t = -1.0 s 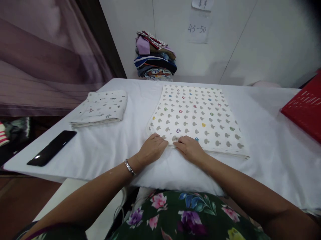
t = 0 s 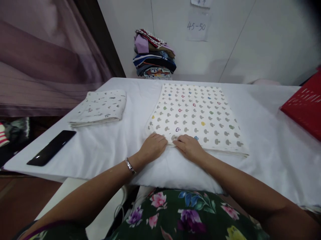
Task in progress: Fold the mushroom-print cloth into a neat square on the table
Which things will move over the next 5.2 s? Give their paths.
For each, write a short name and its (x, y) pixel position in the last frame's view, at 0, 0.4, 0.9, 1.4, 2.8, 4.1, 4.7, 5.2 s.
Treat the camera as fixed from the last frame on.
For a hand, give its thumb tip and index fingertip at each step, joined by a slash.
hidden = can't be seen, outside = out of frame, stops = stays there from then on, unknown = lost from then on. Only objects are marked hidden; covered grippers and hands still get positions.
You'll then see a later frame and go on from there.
left hand: (166, 145)/(166, 145) (165, 146)/(166, 146) (167, 145)/(167, 145) (166, 145)/(165, 146) (167, 145)/(166, 147) (153, 133)/(154, 137) (148, 137)/(147, 141) (150, 134)/(149, 139)
right hand: (177, 145)/(174, 145) (177, 145)/(174, 144) (177, 145)/(174, 144) (177, 146)/(172, 140) (174, 145)/(174, 145) (170, 143)/(168, 142) (169, 144)/(164, 140) (169, 145)/(164, 141)

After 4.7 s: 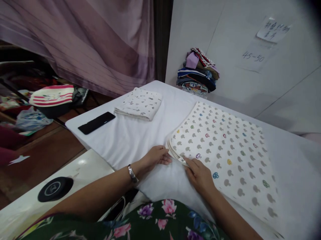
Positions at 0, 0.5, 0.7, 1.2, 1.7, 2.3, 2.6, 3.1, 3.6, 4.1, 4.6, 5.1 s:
right hand: (187, 167)/(183, 159) (187, 167)/(183, 160) (187, 167)/(183, 160) (186, 167)/(183, 160) (187, 169)/(180, 160) (175, 149)/(172, 150) (175, 151)/(172, 152) (176, 151)/(174, 148) (175, 152)/(170, 150) (171, 158)/(168, 152) (182, 164)/(173, 153) (176, 158)/(170, 149)

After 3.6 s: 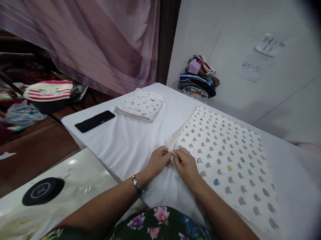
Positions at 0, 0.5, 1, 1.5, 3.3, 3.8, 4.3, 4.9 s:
white mushroom-print cloth: (224, 152) (224, 153) (225, 153) (225, 153) (226, 145) (261, 169) (320, 57) (226, 132)
left hand: (173, 153)/(171, 155) (173, 150)/(170, 154) (171, 150)/(169, 154) (170, 150)/(168, 156) (189, 103)/(189, 101) (199, 61)/(202, 56) outside (173, 125)/(174, 123)
right hand: (176, 155)/(171, 153) (173, 162)/(169, 155) (183, 169)/(174, 156) (176, 162)/(171, 152) unknown

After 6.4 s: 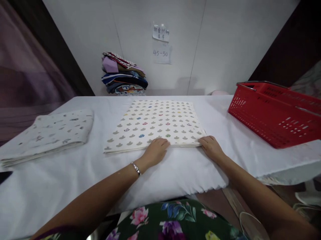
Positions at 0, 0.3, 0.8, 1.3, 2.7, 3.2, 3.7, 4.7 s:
left hand: (164, 150)/(169, 146) (162, 146)/(169, 143) (160, 145)/(168, 138) (154, 147)/(161, 146) (148, 152)/(153, 152) (138, 152)/(144, 153) (135, 153)/(137, 153) (98, 161)/(101, 152)
right hand: (203, 143)/(198, 143) (203, 143)/(198, 142) (178, 143)/(175, 142) (179, 145)/(174, 145) (159, 150)/(157, 152) (159, 151)/(155, 154) (152, 151)/(149, 152) (148, 153)/(145, 153)

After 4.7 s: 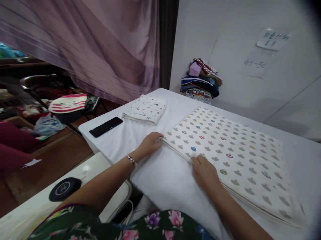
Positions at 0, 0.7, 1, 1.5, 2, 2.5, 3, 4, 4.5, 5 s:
left hand: (160, 143)/(164, 137) (161, 139)/(162, 138) (160, 141)/(161, 140) (171, 145)/(173, 147) (172, 145)/(173, 147) (172, 145)/(172, 147) (170, 150)/(174, 148) (172, 147)/(173, 148) (178, 154)/(179, 154) (178, 156)/(178, 157)
right hand: (197, 165)/(193, 163) (197, 165)/(192, 160) (197, 166)/(193, 163) (186, 160)/(186, 158) (187, 161)/(186, 157) (190, 162)/(187, 161) (189, 163)/(186, 161) (193, 161)/(188, 158) (193, 161)/(188, 162) (190, 163)/(187, 163)

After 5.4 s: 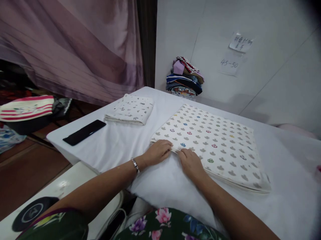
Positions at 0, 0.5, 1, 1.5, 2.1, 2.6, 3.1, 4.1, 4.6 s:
white mushroom-print cloth: (211, 139) (213, 141) (213, 140) (214, 142) (213, 142) (209, 137) (204, 133) (205, 135) (208, 136)
left hand: (169, 152)/(171, 153) (170, 154)/(171, 153) (164, 150)/(168, 149) (151, 145)/(158, 143) (150, 144)/(151, 140) (150, 141)/(151, 139) (177, 153)/(178, 153) (179, 154)/(182, 151) (193, 159)/(197, 162)
right hand: (183, 157)/(179, 156) (185, 157)/(178, 151) (184, 158)/(178, 155) (183, 159)/(176, 155) (183, 159)/(176, 156) (180, 158)/(176, 155) (181, 155)/(179, 151) (249, 189)/(242, 181) (246, 186)/(238, 181)

